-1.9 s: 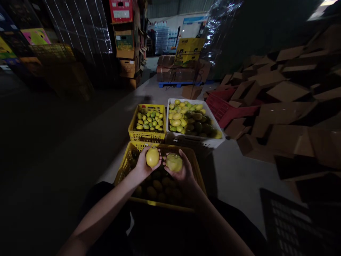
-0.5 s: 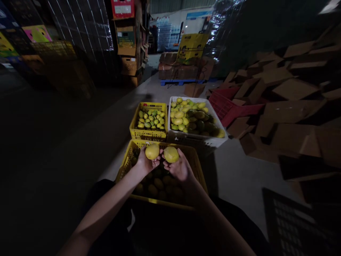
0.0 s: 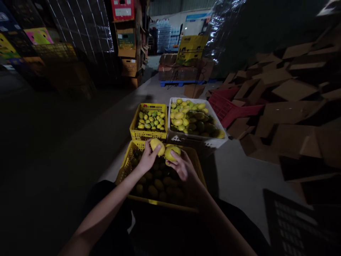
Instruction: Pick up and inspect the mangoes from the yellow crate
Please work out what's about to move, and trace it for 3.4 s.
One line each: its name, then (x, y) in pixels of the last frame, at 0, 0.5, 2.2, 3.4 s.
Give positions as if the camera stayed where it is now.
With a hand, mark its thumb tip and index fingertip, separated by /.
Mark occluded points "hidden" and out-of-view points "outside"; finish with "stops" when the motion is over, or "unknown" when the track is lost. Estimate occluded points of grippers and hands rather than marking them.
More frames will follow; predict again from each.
yellow mango: (157, 146) (160, 146) (153, 157) (156, 144)
yellow-green mango: (172, 153) (178, 148) (169, 158) (174, 153)
left hand: (158, 145)/(156, 142) (165, 156)/(159, 139) (152, 146)/(159, 145) (161, 150)/(158, 138)
right hand: (171, 151)/(173, 148) (174, 158)/(183, 142) (174, 147)/(165, 152) (167, 157)/(174, 145)

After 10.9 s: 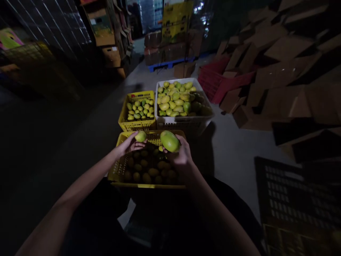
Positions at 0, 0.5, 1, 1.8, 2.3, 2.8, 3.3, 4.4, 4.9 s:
large green mango: (169, 141) (151, 148) (146, 154) (150, 139) (145, 140) (141, 136) (141, 136) (150, 145) (157, 145)
small yellow-green mango: (141, 137) (140, 150) (139, 145) (138, 138) (131, 143) (129, 139) (127, 135) (137, 140) (144, 146)
left hand: (140, 132)/(146, 140) (133, 141)/(144, 154) unknown
right hand: (174, 134)/(172, 136) (150, 147)/(151, 144) (138, 161)/(143, 149) (140, 141)/(147, 135) (137, 147)/(145, 133) (135, 143)/(142, 128) (139, 143)/(144, 130) (147, 143)/(147, 140) (159, 134)/(149, 144)

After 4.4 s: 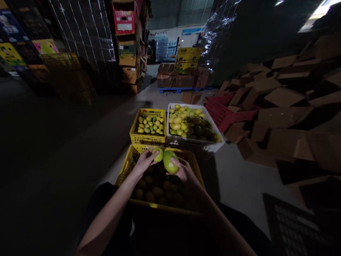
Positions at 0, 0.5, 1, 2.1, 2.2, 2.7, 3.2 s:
large green mango: (170, 161) (175, 163) (180, 157) (179, 152) (179, 153) (177, 154) (177, 159)
small yellow-green mango: (158, 154) (161, 161) (161, 153) (157, 149) (157, 148) (153, 150) (148, 152)
left hand: (160, 151)/(159, 152) (160, 151)/(165, 168) (167, 160)/(159, 148) (152, 148)/(153, 149) (152, 148)/(155, 148) (151, 146)/(156, 146) (145, 145)/(150, 147)
right hand: (169, 159)/(166, 156) (178, 152)/(167, 160) (173, 162)/(180, 150) (184, 157)/(179, 151) (184, 157)/(179, 151) (182, 155)/(174, 151) (183, 151)/(174, 155)

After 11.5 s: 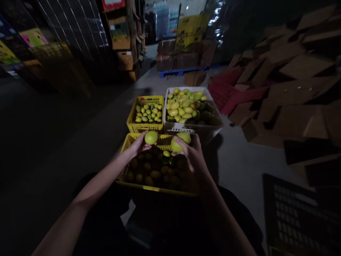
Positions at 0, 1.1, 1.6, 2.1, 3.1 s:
elongated light green mango: (181, 142) hidden (159, 133) (157, 134) (156, 146)
round yellow-green mango: (151, 137) (145, 136) (140, 135) (141, 136) (142, 143)
left hand: (149, 132)/(155, 138) (145, 138)/(147, 133) (146, 142)/(138, 129) (147, 144)/(139, 130) (139, 133)/(148, 144)

